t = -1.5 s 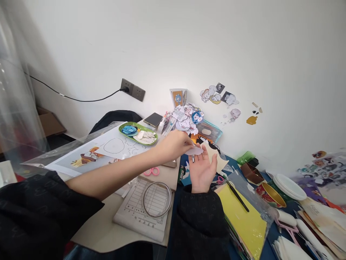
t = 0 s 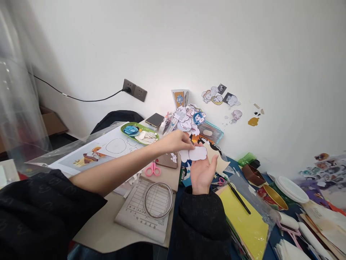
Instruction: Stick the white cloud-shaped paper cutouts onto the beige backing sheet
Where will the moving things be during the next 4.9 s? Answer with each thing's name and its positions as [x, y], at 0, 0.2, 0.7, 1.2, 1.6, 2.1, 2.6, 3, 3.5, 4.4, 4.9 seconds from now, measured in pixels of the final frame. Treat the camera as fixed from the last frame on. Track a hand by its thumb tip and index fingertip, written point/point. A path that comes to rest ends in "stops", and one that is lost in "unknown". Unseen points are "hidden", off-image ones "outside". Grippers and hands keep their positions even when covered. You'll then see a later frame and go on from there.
white cloud-shaped paper cutout: [184, 155] [184, 158] [182, 157] [192, 162] [186, 150] [170, 181] stops
white cloud-shaped paper cutout: [198, 153] [196, 156] [205, 158] [199, 152] [204, 158] [199, 158] [196, 155] [191, 156] [193, 165] [193, 171] [203, 169]
left hand: [194, 148]/[192, 151] [194, 152]/[192, 155] [187, 152]/[191, 149] [200, 158]/[203, 157] [190, 147]/[194, 144] [176, 176]/[182, 182] [193, 153]/[193, 149] [190, 151]/[189, 153] [192, 158]/[191, 162] [204, 164]/[196, 145] [206, 187]/[209, 160]
right hand: [217, 155]/[201, 144] [207, 152]/[201, 143] [213, 153]/[213, 146] [215, 157]/[208, 146] [217, 156]/[216, 148] [216, 155]/[208, 147] [213, 158]/[209, 147] [208, 154]/[201, 143] [216, 155]/[201, 150] [213, 162]/[213, 167] unknown

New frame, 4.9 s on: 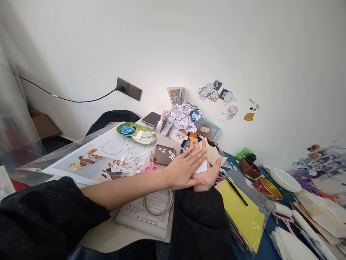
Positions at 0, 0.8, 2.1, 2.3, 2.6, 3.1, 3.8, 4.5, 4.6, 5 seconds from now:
white cloud-shaped paper cutout: [202, 166] [194, 164] [190, 148] [199, 149] [197, 148] [189, 152] [180, 162] [178, 164] stops
left hand: [205, 183]/[207, 157] [194, 161]/[193, 162] [183, 138]/[184, 137] [175, 148]/[175, 148] [166, 162]/[169, 162] [165, 149]/[167, 152] unknown

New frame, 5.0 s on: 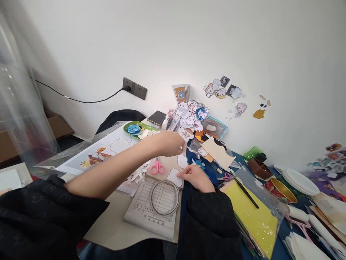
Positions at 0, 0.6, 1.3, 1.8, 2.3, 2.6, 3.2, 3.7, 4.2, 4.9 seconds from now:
white cloud-shaped paper cutout: [175, 177] [198, 146] [182, 148] [178, 149] [182, 151] [178, 146] [177, 151] [177, 152] [178, 153] [163, 127]
left hand: [179, 152]/[178, 153] [194, 136]/[192, 136] [179, 149]/[172, 156] [177, 152]/[174, 154] [175, 145]/[176, 152] [178, 150]/[175, 149] [179, 154]/[178, 156] [178, 155]/[178, 156] [178, 155]/[177, 157] [160, 132]/[156, 129]
right hand: [180, 175]/[186, 178] [199, 150]/[198, 154] [181, 154]/[180, 158] [179, 153]/[178, 157] [188, 155]/[185, 153] [187, 156]/[180, 149] [180, 154]/[177, 152] [180, 153]/[177, 153] [181, 154]/[176, 153] [165, 160]/[161, 159]

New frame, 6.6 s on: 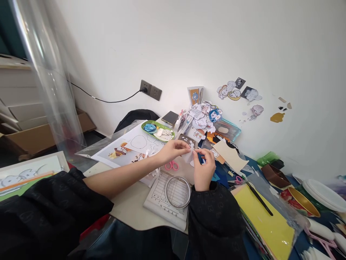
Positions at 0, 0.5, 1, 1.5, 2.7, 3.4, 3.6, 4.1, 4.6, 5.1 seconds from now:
white cloud-shaped paper cutout: [192, 149] [192, 150] [193, 151] [180, 135] [201, 149] [194, 150] [193, 149] [190, 149] [192, 149] [192, 151]
left hand: [192, 151]/[191, 151] [193, 151]/[192, 153] [193, 152]/[192, 154] [178, 131]/[175, 135] [191, 151]/[190, 151] [191, 145]/[188, 148] [191, 145]/[188, 148] [189, 144]/[186, 146] [193, 151]/[191, 153] [194, 152]/[191, 154]
right hand: [196, 151]/[195, 151] [195, 150]/[192, 149] [195, 151]/[193, 152] [177, 160]/[174, 160] [204, 150]/[202, 152] [199, 150]/[198, 153] [200, 150]/[197, 153] [195, 152]/[193, 151] stops

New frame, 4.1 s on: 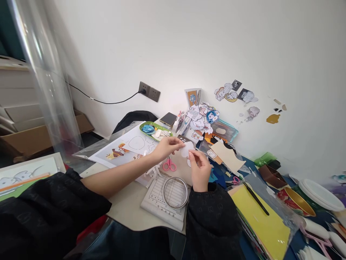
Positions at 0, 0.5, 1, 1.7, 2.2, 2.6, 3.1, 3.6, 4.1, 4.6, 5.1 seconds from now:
white cloud-shaped paper cutout: [187, 149] [189, 150] [189, 151] [189, 152] [189, 153] [190, 155] [189, 152] [189, 153] [177, 137] [180, 133] [192, 149]
left hand: [186, 145]/[184, 147] [191, 152]/[189, 154] [191, 152]/[189, 155] [190, 153]/[188, 155] [190, 154]/[189, 156] [189, 151]/[188, 153] [188, 151]/[189, 153] [189, 152]/[190, 154] [175, 134]/[173, 135] [176, 135]/[174, 133] [190, 159]/[189, 153]
right hand: [192, 153]/[191, 152] [193, 152]/[189, 151] [193, 152]/[189, 152] [192, 153]/[189, 153] [192, 154]/[190, 154] [200, 152]/[197, 152] [191, 153]/[189, 151] [191, 154]/[190, 153] [205, 152]/[201, 151] [178, 159]/[175, 157] [197, 152]/[195, 149]

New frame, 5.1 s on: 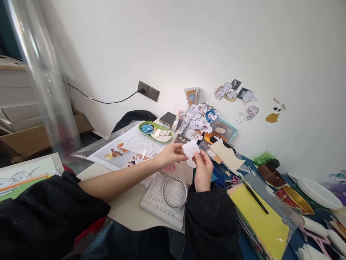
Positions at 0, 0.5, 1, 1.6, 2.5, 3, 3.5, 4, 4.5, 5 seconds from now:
white cloud-shaped paper cutout: [191, 149] [189, 157] [188, 156] [187, 156] [187, 157] [181, 140] [183, 142] [189, 149] [187, 150] [174, 136]
left hand: [189, 159]/[189, 152] [186, 151]/[190, 152] [190, 151]/[190, 153] [190, 151]/[189, 154] [190, 154]/[189, 155] [178, 137]/[177, 137] [181, 139]/[180, 138] [186, 146]/[187, 145] [188, 143]/[185, 146] [173, 131]/[171, 134]
right hand: [197, 151]/[195, 148] [196, 152]/[195, 148] [193, 152]/[190, 151] [194, 152]/[189, 152] [194, 153]/[192, 153] [179, 160]/[176, 159] [182, 156]/[182, 156] [190, 152]/[191, 155] [188, 153]/[189, 155] [179, 158]/[177, 157]

